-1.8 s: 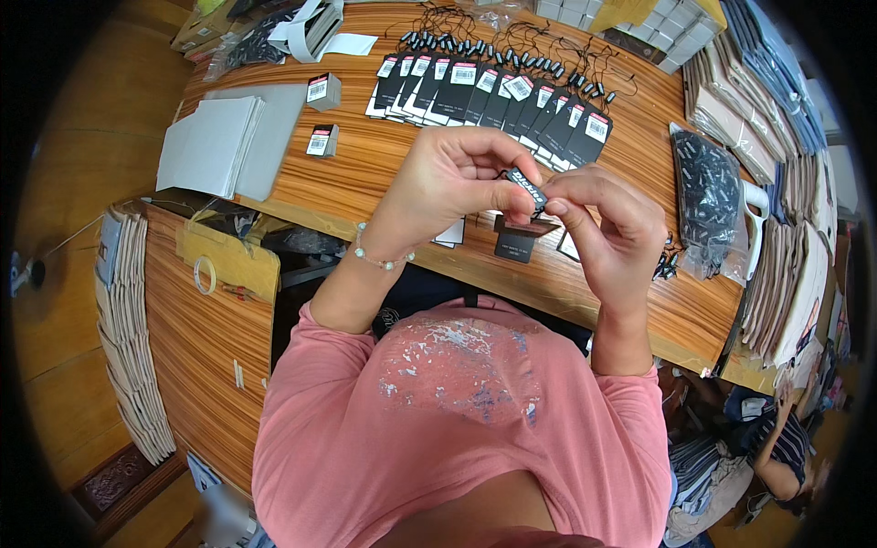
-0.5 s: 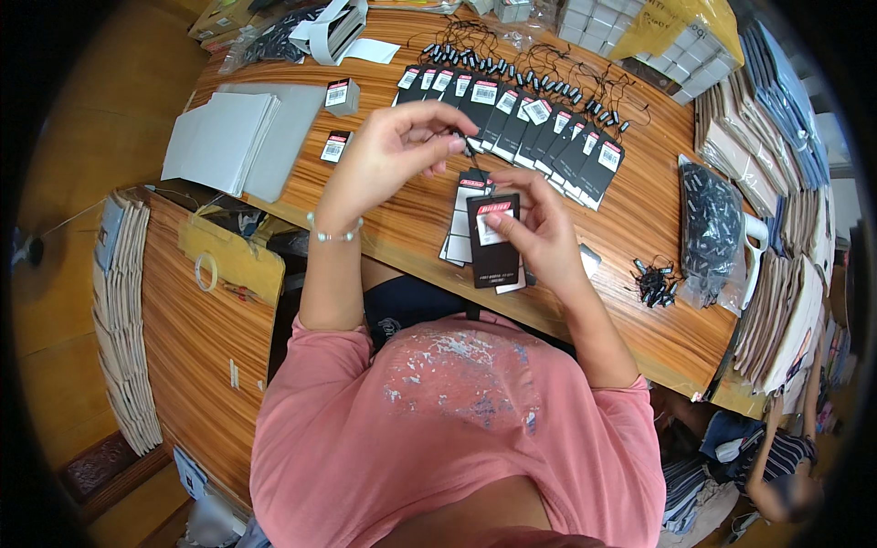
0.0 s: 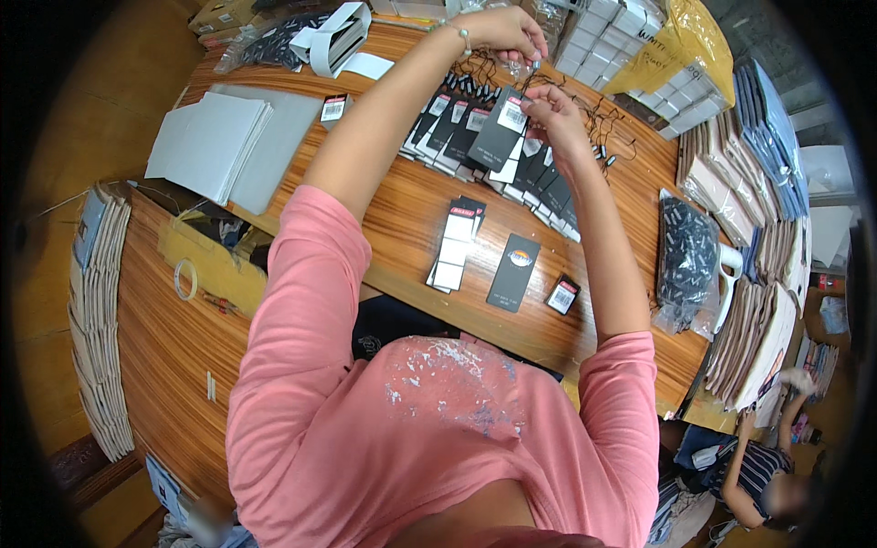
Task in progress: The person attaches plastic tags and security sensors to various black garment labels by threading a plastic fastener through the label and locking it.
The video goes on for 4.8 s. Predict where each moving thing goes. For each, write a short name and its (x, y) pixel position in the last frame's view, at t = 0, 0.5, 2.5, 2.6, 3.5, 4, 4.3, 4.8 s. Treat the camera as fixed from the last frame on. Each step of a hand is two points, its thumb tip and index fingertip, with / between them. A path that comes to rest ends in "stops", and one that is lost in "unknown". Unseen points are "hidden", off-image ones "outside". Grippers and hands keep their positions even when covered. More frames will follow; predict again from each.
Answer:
black garment tag set with string fastener: (500, 132) (515, 91) (489, 145) stops
left hand: (542, 58)/(547, 57) (550, 57)/(544, 47) (492, 125)/(497, 106) (492, 125)/(497, 106) (471, 141)/(471, 118) (469, 154)/(468, 127) (452, 113)/(449, 86) (413, 46)/(415, 46)
right hand: (526, 105)/(529, 97) (544, 74)/(541, 66) (544, 62)/(534, 70) (542, 63)/(533, 71) (512, 88)/(484, 80) (499, 90)/(476, 84) (560, 81)/(550, 71) (644, 172)/(641, 168)

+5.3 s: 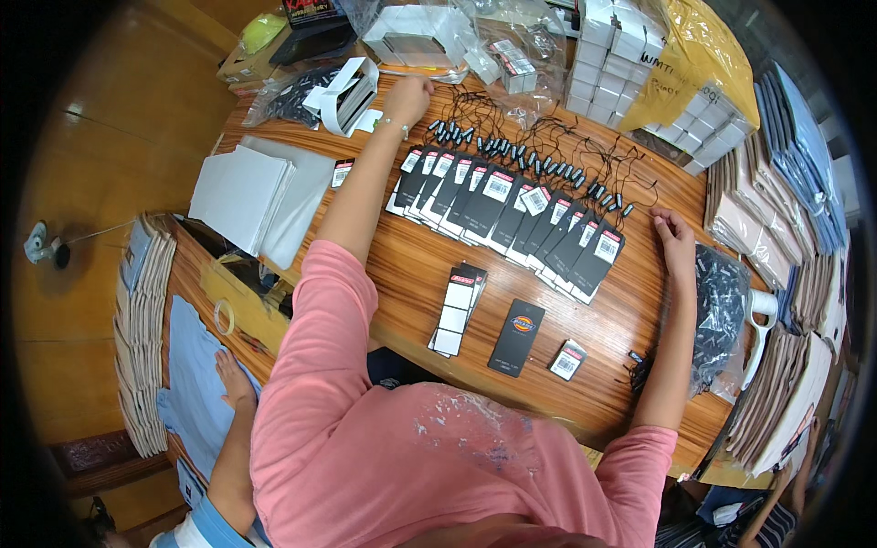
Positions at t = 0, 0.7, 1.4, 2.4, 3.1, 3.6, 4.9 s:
left hand: (431, 86)/(430, 85) (487, 118)/(484, 112) (488, 82)/(483, 77) (478, 70)/(477, 74) (508, 101)/(517, 85) (501, 77)/(514, 71) (543, 148)/(555, 146)

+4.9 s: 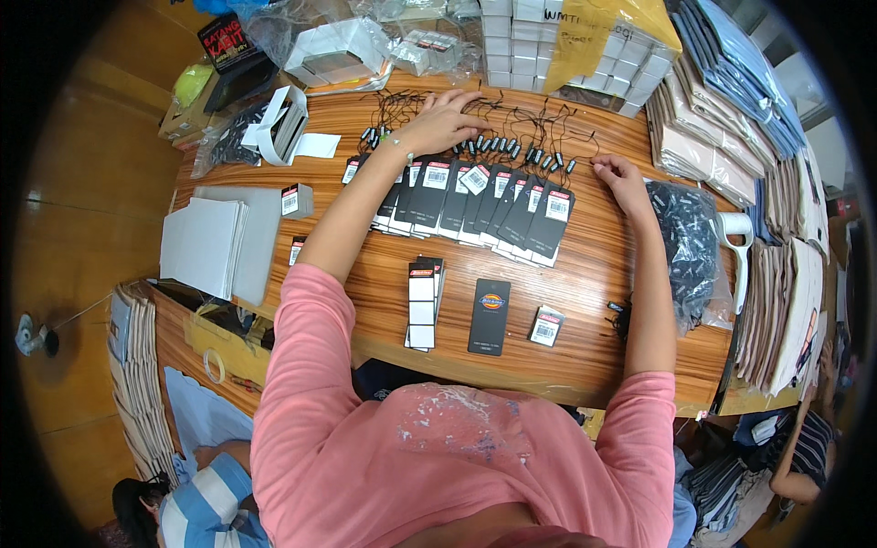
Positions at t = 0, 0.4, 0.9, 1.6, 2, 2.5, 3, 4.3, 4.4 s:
left hand: (475, 129)/(486, 124) (466, 122)/(481, 121) (451, 102)/(473, 97) (452, 105)/(476, 100) (457, 99)/(481, 88) (486, 107)/(512, 103) (491, 109)/(514, 107) (557, 140)/(588, 150) (554, 136)/(584, 143)

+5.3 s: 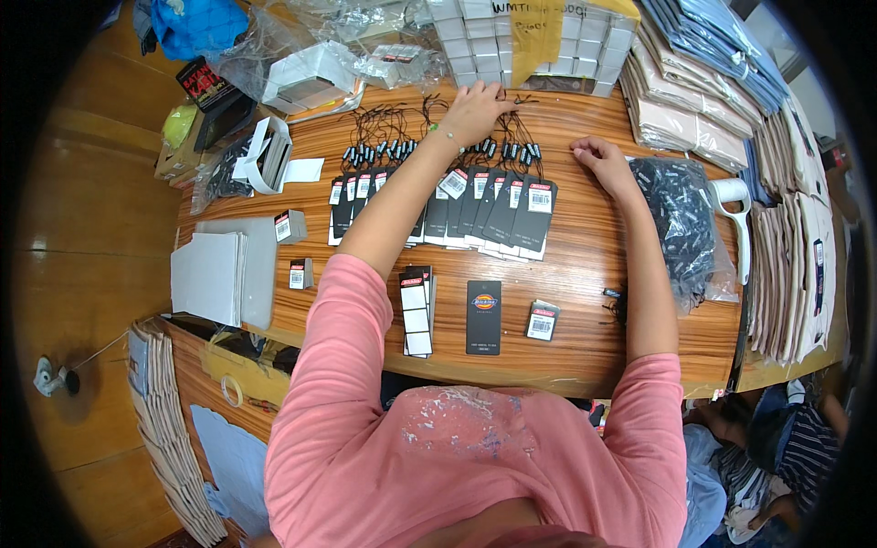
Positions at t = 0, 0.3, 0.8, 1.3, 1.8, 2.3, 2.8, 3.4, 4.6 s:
left hand: (489, 112)/(513, 106) (482, 107)/(504, 98) (498, 153)/(523, 161) (383, 111)/(371, 94) (373, 124)/(360, 117) (371, 120)/(359, 107) (384, 106)/(376, 93) (375, 115)/(382, 110) (370, 106)/(376, 96)

